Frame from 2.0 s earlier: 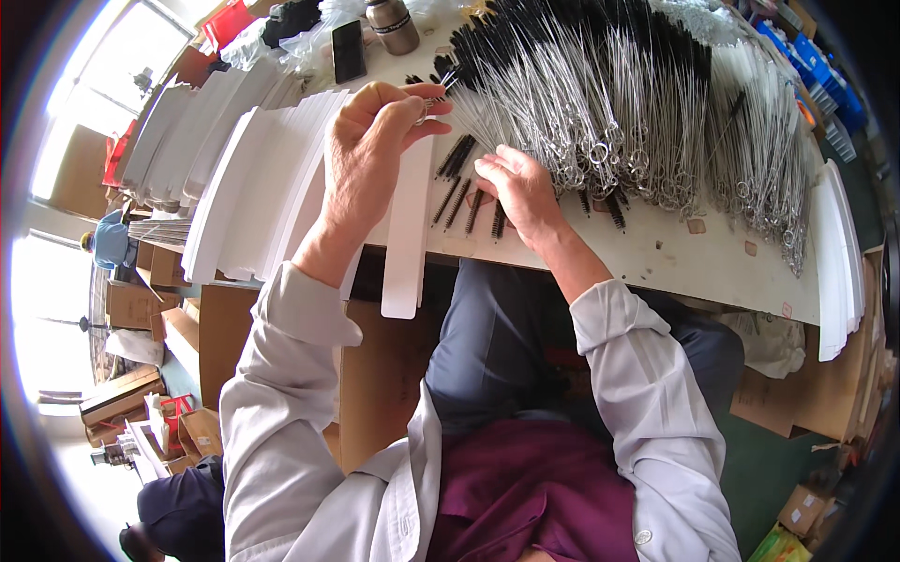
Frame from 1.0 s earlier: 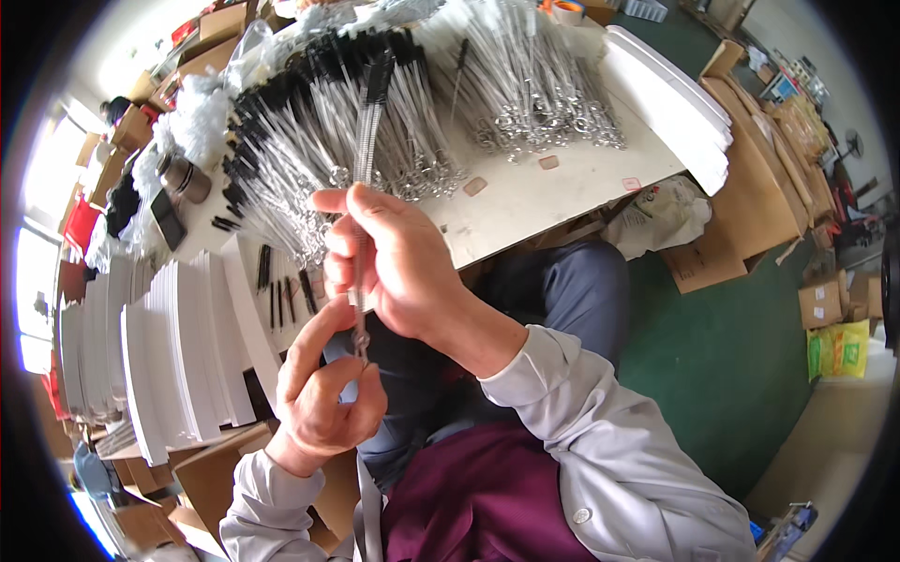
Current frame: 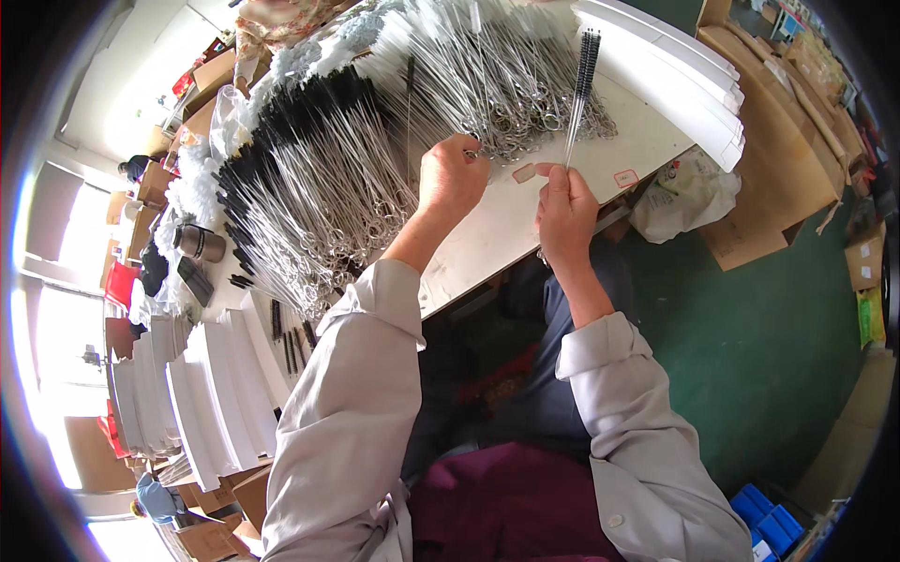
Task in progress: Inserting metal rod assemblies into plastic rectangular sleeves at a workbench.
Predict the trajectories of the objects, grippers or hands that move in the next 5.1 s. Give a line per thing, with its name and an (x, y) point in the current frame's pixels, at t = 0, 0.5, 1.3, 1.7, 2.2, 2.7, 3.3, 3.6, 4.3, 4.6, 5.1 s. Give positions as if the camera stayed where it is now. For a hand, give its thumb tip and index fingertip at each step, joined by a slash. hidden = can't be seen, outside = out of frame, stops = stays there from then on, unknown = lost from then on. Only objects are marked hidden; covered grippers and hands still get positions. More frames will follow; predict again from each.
bunch of black-bristled wire brushes: (570, 149) (570, 142) (569, 142) (485, 177) (427, 271) (428, 288) (432, 298) (429, 304) (422, 327) (405, 331) (413, 327)
bunch of white-bristled wire brushes: hidden (466, 70) (372, 101) (399, 298) (427, 318) (423, 311) (425, 314) (422, 317) (416, 336) (407, 339) (412, 331)
long white cardboard sleeve box: (263, 351) (263, 351) (263, 351) (263, 351) (263, 351) (263, 351) (263, 351) (263, 351) (263, 351) (263, 351) (275, 366)
left hand: (478, 159)/(475, 151) (450, 127)/(448, 130) (193, 56)/(231, 38) (264, 188)/(286, 206) (328, 233)/(335, 243) (333, 257)/(334, 265) (330, 259)/(332, 266) (331, 266)/(331, 271) (397, 322)/(416, 325) (394, 327)/(409, 333) (314, 388)/(284, 394)
right hand: (559, 168)/(533, 175) (554, 169)/(531, 175) (558, 162)/(538, 164) (497, 205)/(479, 228) (446, 295)/(434, 317) (453, 320)/(442, 336) (460, 329)/(451, 346) (456, 333)/(451, 351) (454, 353)/(455, 379) (443, 351)/(435, 340) (440, 349)/(435, 343)

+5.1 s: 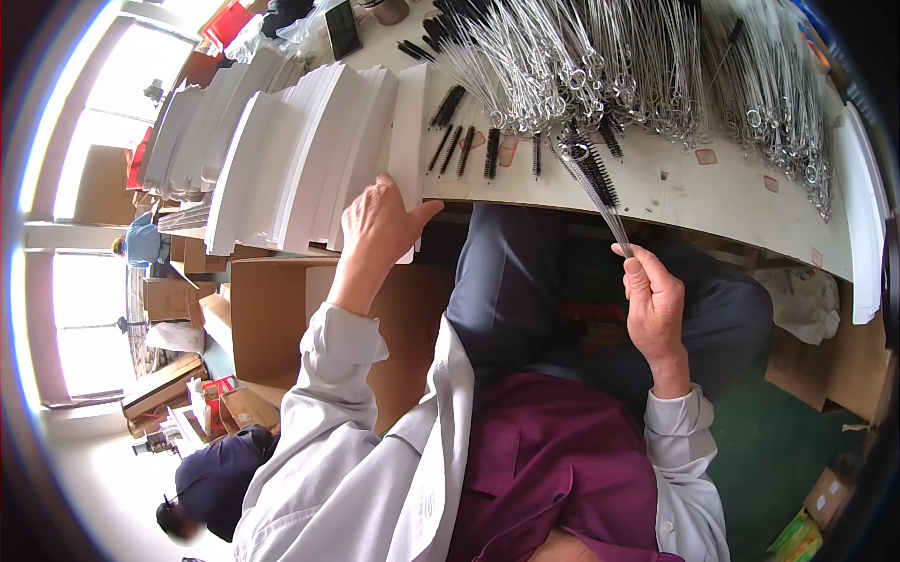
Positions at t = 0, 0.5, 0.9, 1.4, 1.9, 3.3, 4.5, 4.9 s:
bunch of black-bristled wire brushes: (613, 219) (583, 237) (565, 268) (557, 263) hidden hidden hidden hidden
bunch of white-bristled wire brushes: (609, 222) (578, 240) (560, 272) (556, 271) hidden (620, 308) (607, 291) (606, 293)
long white cardboard sleeve box: (406, 155) (367, 125) (374, 133) (400, 145) (488, 173) (527, 310) stops
left hand: (435, 203)/(391, 189) (401, 187)/(409, 173) (433, 145)/(438, 124) (467, 164)/(482, 146) (555, 222)/(580, 220) (568, 326)/(570, 288) (568, 320)/(567, 279) (565, 319)/(564, 277)
right hand: (628, 258)/(618, 248) (607, 274)/(598, 267) (598, 306)/(586, 300) (595, 298)/(584, 300) (582, 273)/(571, 256) (641, 268)/(637, 269) (638, 264)/(628, 250) (637, 273)/(625, 271)

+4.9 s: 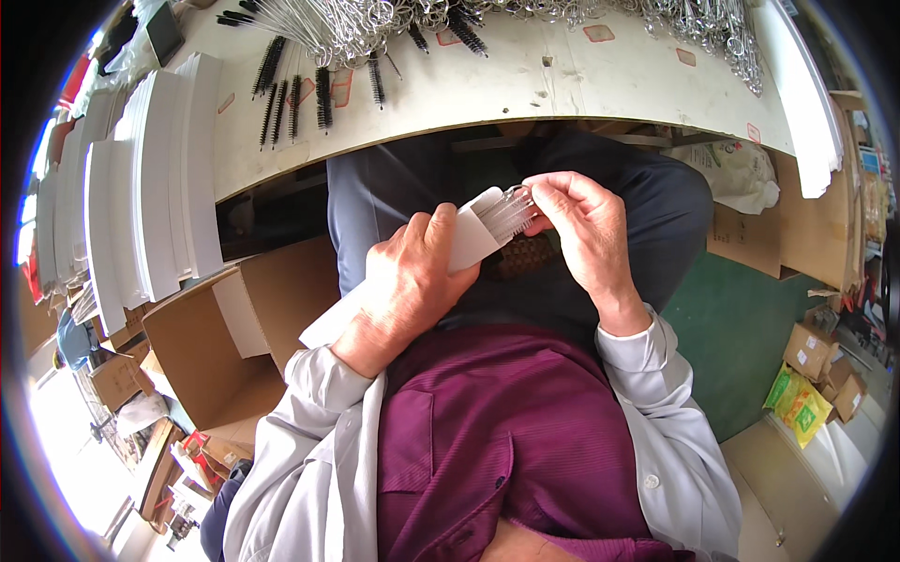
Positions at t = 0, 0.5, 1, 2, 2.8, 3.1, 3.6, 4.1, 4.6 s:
left hand: (468, 255)/(451, 209) (469, 261)/(456, 212) (469, 260)/(454, 217) (471, 262)/(454, 206) (481, 268)/(470, 215) (475, 261)/(455, 203) (477, 262)/(452, 206) (470, 269)/(452, 222) (467, 260)/(441, 207)
right hand: (538, 183)/(523, 183) (534, 188)/(533, 190) (509, 208)/(512, 197) (500, 237)/(487, 223) (494, 242)/(489, 215) (479, 241)/(475, 221) (475, 229)/(479, 224) (481, 225)/(484, 235) (467, 250)/(466, 205)

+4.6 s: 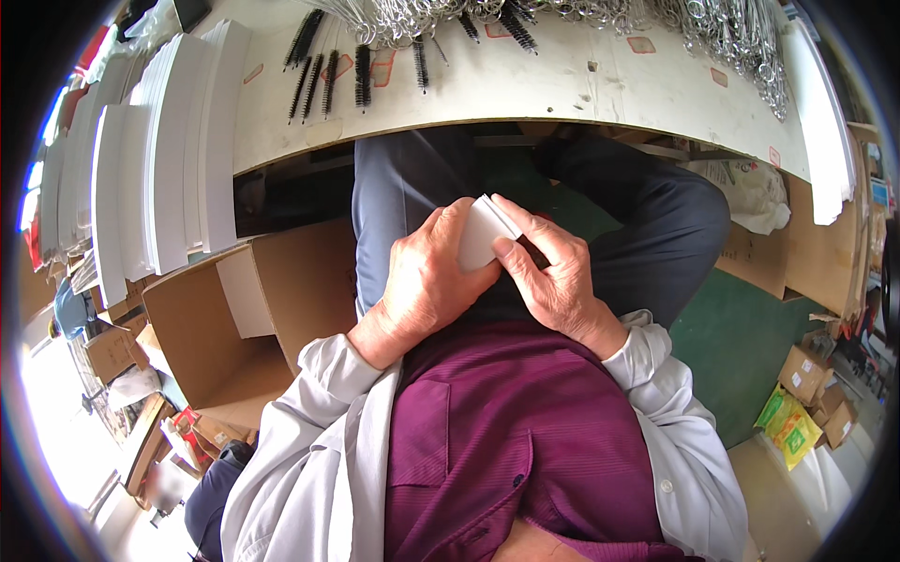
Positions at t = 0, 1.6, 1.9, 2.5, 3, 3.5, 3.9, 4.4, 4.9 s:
long white cardboard sleeve box: (427, 275) (101, 216) (108, 201) stops
long white cardboard sleeve box: hidden hidden hidden (820, 118) (813, 122) (833, 122) (583, 48) (483, 171) (444, 192)
left hand: (491, 255)/(470, 200) (122, 173)/(110, 173) (127, 149)/(109, 135) (499, 141)/(513, 116) (511, 131)/(528, 102) (523, 132)/(535, 102) (599, 217)/(651, 168) (547, 215)/(588, 138) (487, 204)/(510, 142)
right hand: (495, 245)/(498, 200) (562, 83)/(563, 77) (553, 86)/(553, 80) (795, 175)/(816, 169) (804, 191)/(826, 181) (821, 187)/(843, 187) (678, 213)/(714, 155) (604, 225)/(606, 170) (572, 209)/(592, 166)

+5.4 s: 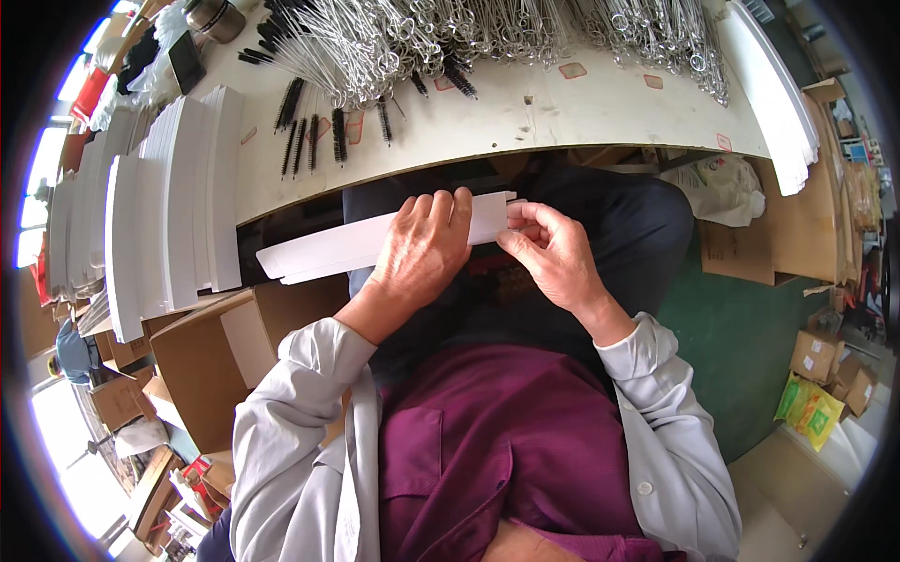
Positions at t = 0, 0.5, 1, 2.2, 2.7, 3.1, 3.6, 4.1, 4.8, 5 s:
long white cardboard sleeve box: (390, 240) (390, 241) (391, 241) (439, 207) (447, 136) (447, 136) (457, 148) (455, 152) (456, 152) (462, 150)
left hand: (453, 245)/(461, 189) (459, 250)/(467, 195) (462, 244)/(467, 199) (452, 230)/(450, 162) (458, 166)/(446, 104) (463, 158)/(450, 105) (460, 172)/(456, 122) (405, 187)/(412, 135) (360, 203)/(366, 153) (365, 200)/(369, 150)
right hand: (500, 234)/(507, 210) (500, 227)/(493, 227) (510, 233)/(518, 208) (511, 222)/(502, 162) (536, 144)/(522, 95) (537, 143)/(519, 97) (531, 160)/(516, 110) (498, 161)/(467, 127) (548, 157)/(542, 100) (479, 188)/(461, 130)

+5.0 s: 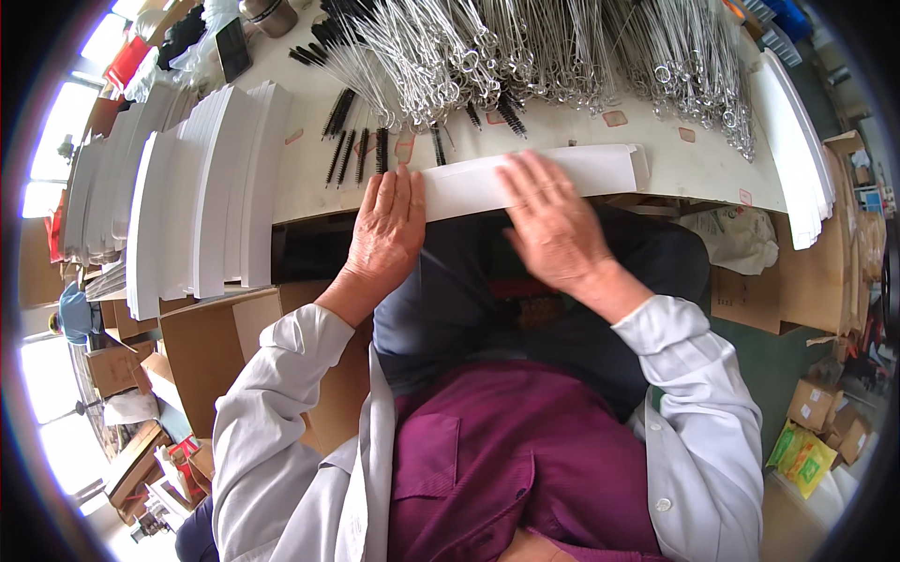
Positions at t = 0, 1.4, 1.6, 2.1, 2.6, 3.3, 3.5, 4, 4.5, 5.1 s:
long white cardboard sleeve box: (503, 183) (447, 283) (432, 295) (428, 307) (426, 323) (433, 327) (433, 328) (435, 326) stops
left hand: (403, 218)/(414, 171) (449, 313)/(457, 251) (482, 303)/(475, 252) (476, 307)/(457, 263) (493, 309)/(486, 253) (493, 309)/(489, 272) (495, 306)/(486, 266) (495, 304)/(479, 259) (501, 311)/(482, 264) (492, 323)/(480, 283)
right hand: (513, 221)/(505, 164) (556, 259)/(542, 234) (521, 265)/(513, 227) (509, 278)/(517, 251) (492, 297)/(493, 298) (498, 295)/(500, 270) (498, 292)/(500, 266) (492, 285)/(491, 280) (496, 278)/(500, 279) (513, 267)/(516, 283)

